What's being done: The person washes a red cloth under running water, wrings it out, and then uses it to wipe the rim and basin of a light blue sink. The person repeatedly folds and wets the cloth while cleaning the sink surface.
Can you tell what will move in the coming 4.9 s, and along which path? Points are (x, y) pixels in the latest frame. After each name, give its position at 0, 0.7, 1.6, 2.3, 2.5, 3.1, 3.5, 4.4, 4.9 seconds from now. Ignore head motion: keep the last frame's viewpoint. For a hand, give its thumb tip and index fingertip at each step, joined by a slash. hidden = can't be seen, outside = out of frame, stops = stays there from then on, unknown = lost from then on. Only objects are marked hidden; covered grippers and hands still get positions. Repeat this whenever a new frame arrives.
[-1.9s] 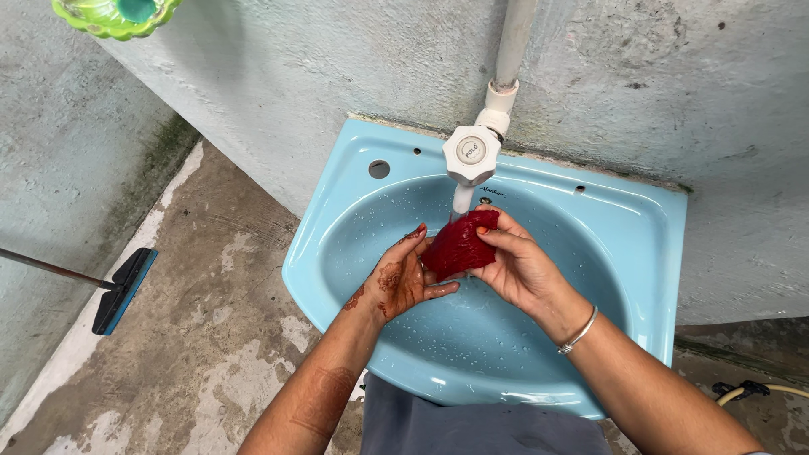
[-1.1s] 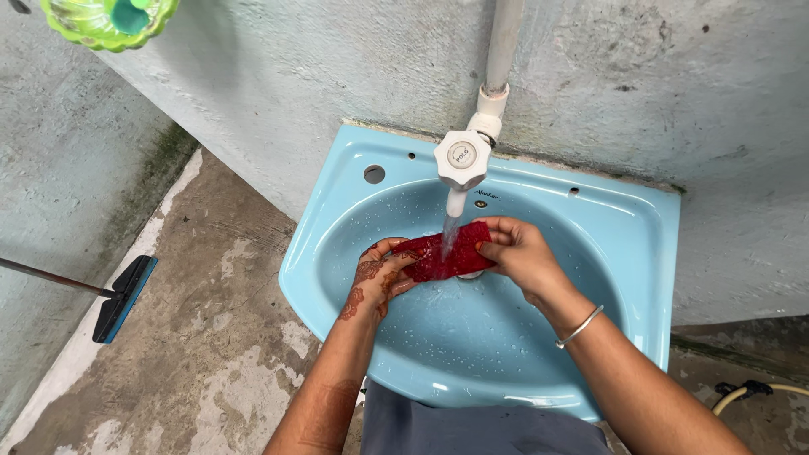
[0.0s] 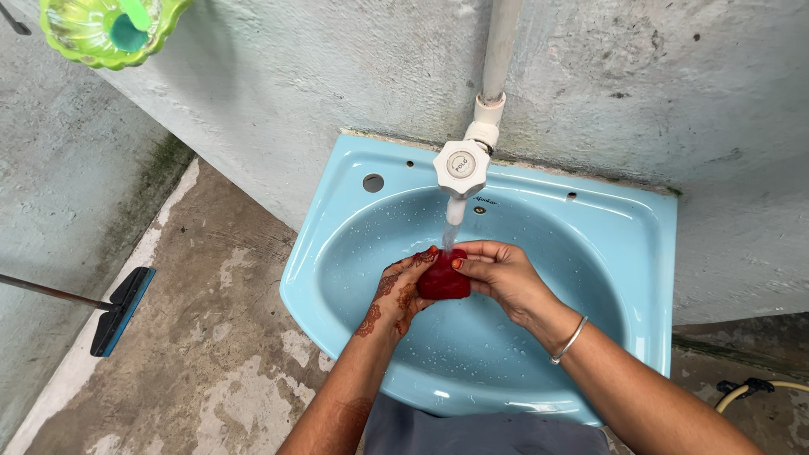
red cloth: (444, 276) (448, 267) hidden hidden (491, 286) (468, 278) (438, 268) stops
left hand: (430, 256)/(435, 258) (424, 245)/(444, 260) (440, 256)/(451, 266) (470, 258)/(482, 271) (475, 254)/(487, 261) (418, 247)/(458, 259) (390, 243)/(424, 254) (392, 242)/(427, 256) (397, 242)/(426, 257)
right hand: (461, 260)/(451, 252) (459, 244)/(439, 259) (451, 257)/(440, 266) (482, 252)/(468, 270) (493, 247)/(476, 262) (508, 229)/(473, 266) (490, 229)/(453, 253) (489, 240)/(459, 256) (482, 243)/(459, 256)

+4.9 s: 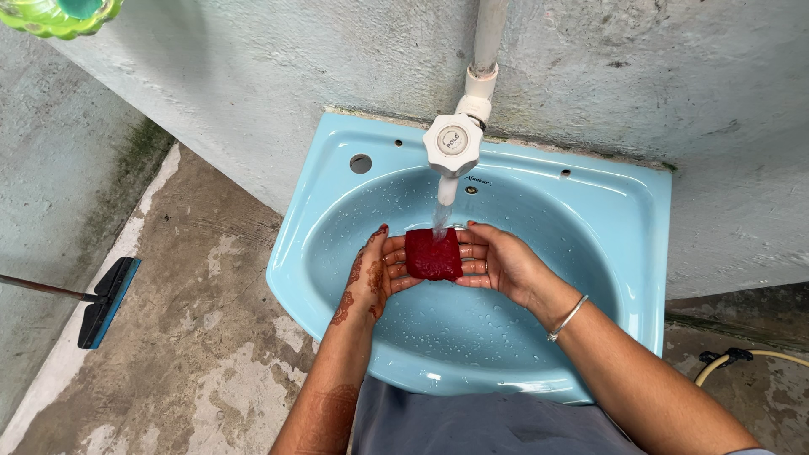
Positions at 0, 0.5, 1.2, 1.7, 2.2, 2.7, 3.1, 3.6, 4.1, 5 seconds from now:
red cloth: (434, 254) (434, 258) (427, 261) (437, 263) (443, 269) (449, 265) hidden hidden hidden (454, 240)
left hand: (385, 226)/(415, 241) (423, 253)/(424, 247) (409, 238)/(421, 241) (412, 244)/(426, 246) (420, 244)/(437, 248) (424, 231)/(434, 241) (429, 232)/(440, 242) (433, 235)/(446, 250) (436, 237)/(449, 250) (416, 225)/(435, 230)
right hand: (472, 226)/(449, 240) (446, 252)/(443, 250) (472, 240)/(458, 208) (462, 188)/(415, 118) (481, 184)/(495, 148) (460, 222)/(446, 243) (450, 223)/(440, 240) (453, 231)/(443, 256) (449, 232)/(436, 254) (486, 209)/(468, 222)

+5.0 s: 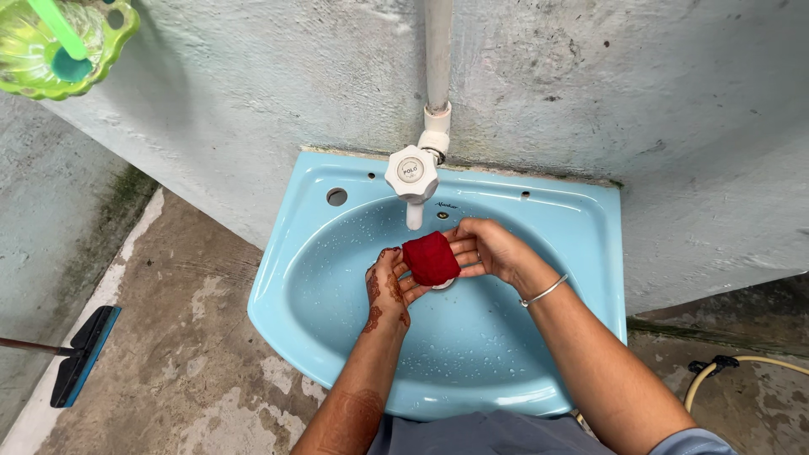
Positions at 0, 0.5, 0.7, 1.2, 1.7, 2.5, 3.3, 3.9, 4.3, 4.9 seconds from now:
red cloth: (431, 259) (437, 252) (438, 251) (414, 242) (417, 244) (417, 242) (418, 241) (424, 249) (433, 245) (429, 259)
left hand: (394, 247)/(413, 251) (411, 243)/(415, 244) (415, 244)/(416, 243) (371, 241)/(389, 234) (373, 243)/(391, 236) (373, 242)/(391, 235) (374, 240)/(392, 234) (408, 245)/(410, 240) (421, 247)/(423, 235) (427, 258)/(428, 253)
right hand: (458, 228)/(443, 241) (451, 235)/(448, 234) (452, 234)/(450, 233) (445, 242)/(430, 227) (448, 245)/(434, 227) (448, 244)/(434, 227) (449, 243)/(435, 226) (435, 241)/(426, 235) (433, 261)/(426, 242) (440, 224)/(448, 261)

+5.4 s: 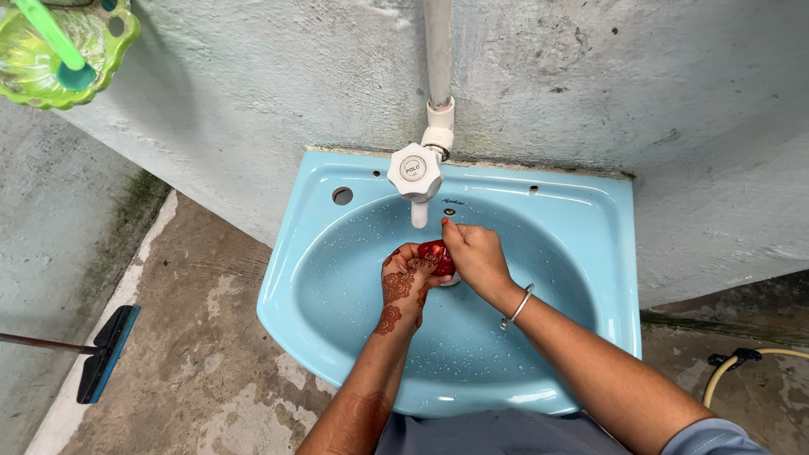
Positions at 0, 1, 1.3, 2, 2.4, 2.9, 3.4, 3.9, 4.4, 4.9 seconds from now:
red cloth: (436, 257) (444, 252) (444, 253) (538, 291) (644, 193) (608, 211) (598, 201) (602, 218) (624, 213) (624, 213)
left hand: (434, 253)/(435, 251) (435, 268)/(436, 251) (434, 268)/(436, 254) (526, 292)/(525, 263) (543, 281)/(528, 231) (560, 298)/(548, 231) (539, 292)/(546, 228) (539, 292)/(547, 228) (552, 282)/(570, 258) (570, 369)/(592, 314)
right hand: (446, 222)/(451, 256) (453, 257)/(441, 245) (453, 258)/(442, 246) (542, 301)/(535, 278) (641, 208)/(646, 186) (609, 236)/(595, 210) (607, 229)/(588, 207) (601, 238)/(590, 215) (569, 166)/(537, 160) (610, 150)/(565, 135)

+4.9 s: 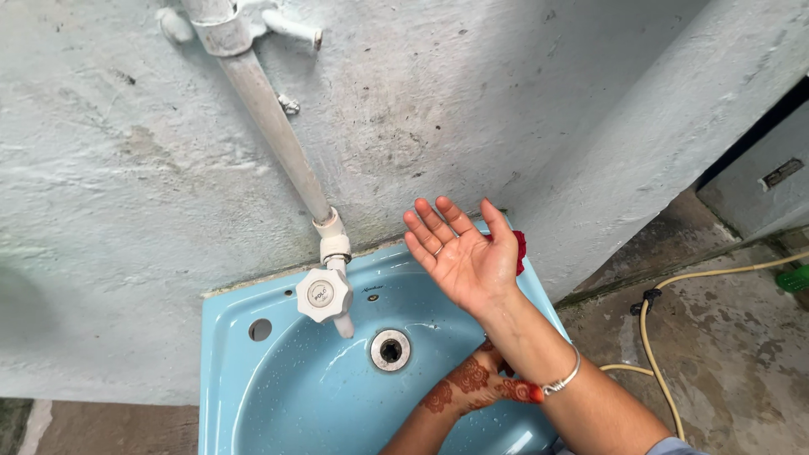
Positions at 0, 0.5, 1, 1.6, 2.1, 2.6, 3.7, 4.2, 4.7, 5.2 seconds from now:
red cloth: (518, 249) (487, 254) (481, 236) (495, 231) (499, 250) (498, 244) (506, 245) (507, 243) (498, 233) (492, 246)
left hand: (537, 399)/(532, 332) (491, 321)/(458, 261) (467, 315)/(443, 264) (447, 312)/(443, 263) (456, 316)/(441, 264) (465, 320)/(439, 265) (455, 313)/(428, 261) (456, 318)/(430, 262) stops
right hand: (482, 201)/(443, 203) (489, 273)/(482, 236) (497, 254)/(486, 228) (511, 255)/(503, 225) (516, 278)/(508, 239) (520, 267)/(507, 233) (529, 262)/(511, 232) (529, 263)/(513, 233) (506, 248)/(507, 224) (513, 255)/(502, 234)

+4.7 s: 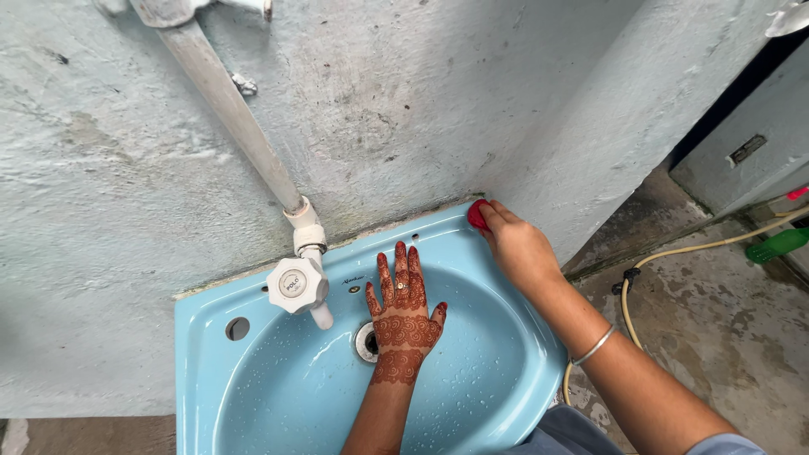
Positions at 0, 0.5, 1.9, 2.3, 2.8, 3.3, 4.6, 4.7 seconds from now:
red cloth: (478, 215) (473, 228) (410, 250) (447, 226) (452, 211) (446, 212) (430, 218) (416, 227)
left hand: (443, 308)/(412, 249) (444, 306)/(413, 248) (448, 295)/(401, 248) (441, 295)/(387, 253) (427, 291)/(374, 246) (431, 295)/(382, 247) (435, 294)/(405, 242) (435, 294)/(406, 241)
right hand: (487, 230)/(486, 206) (494, 237)/(483, 216) (440, 261)/(422, 233) (455, 246)/(449, 227) (457, 227)/(461, 202) (442, 227)/(446, 207) (436, 241)/(436, 210) (424, 249)/(423, 218)

